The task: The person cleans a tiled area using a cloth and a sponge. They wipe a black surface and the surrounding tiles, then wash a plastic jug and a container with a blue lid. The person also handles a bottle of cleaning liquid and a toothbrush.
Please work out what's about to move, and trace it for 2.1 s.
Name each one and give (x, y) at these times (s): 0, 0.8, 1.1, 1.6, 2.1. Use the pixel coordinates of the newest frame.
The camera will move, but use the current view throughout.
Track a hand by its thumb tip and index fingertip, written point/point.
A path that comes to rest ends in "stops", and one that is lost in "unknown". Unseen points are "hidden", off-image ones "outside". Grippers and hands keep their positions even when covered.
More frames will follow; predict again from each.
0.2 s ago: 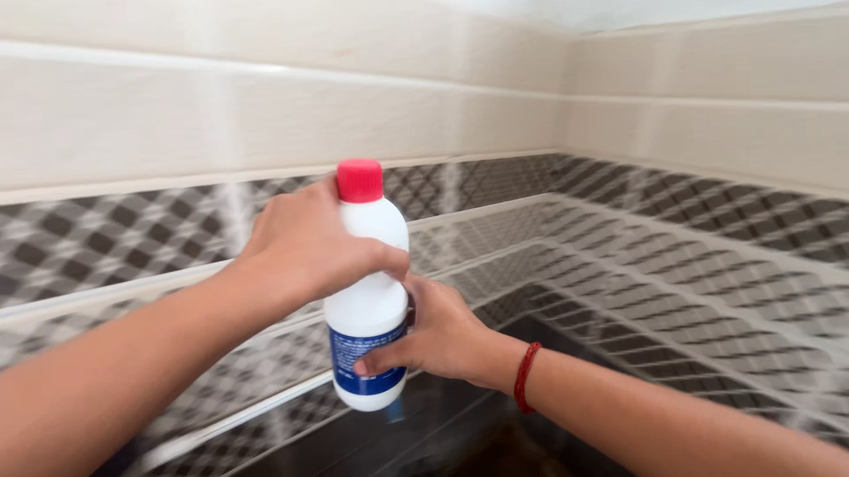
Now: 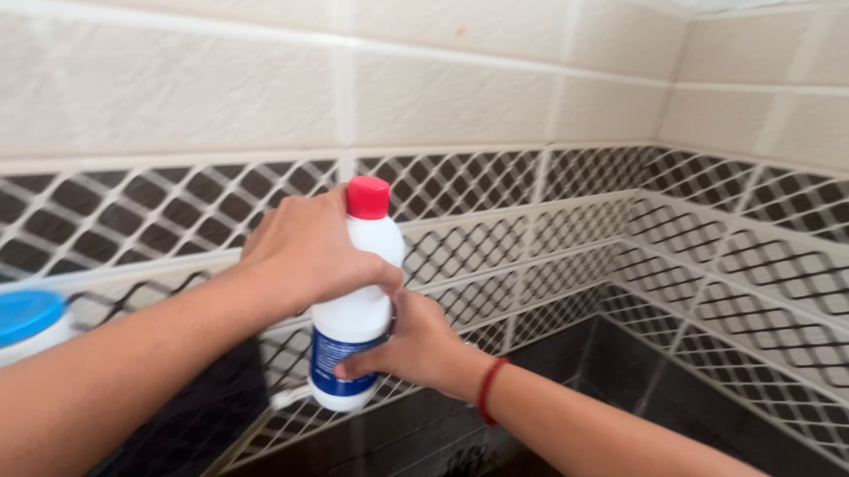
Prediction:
white bottle with red cap and blue label: (356, 297) (157, 348) (118, 332) (83, 312) (91, 317)
left hand: (388, 284)/(356, 227) (171, 337)/(136, 292) (135, 296)/(51, 231) (79, 299)/(62, 222) (91, 302)/(77, 233)
right hand: (342, 377)/(356, 302) (153, 421)/(189, 345) (119, 406)/(154, 332) (77, 382)/(121, 313) (165, 368)/(153, 296)

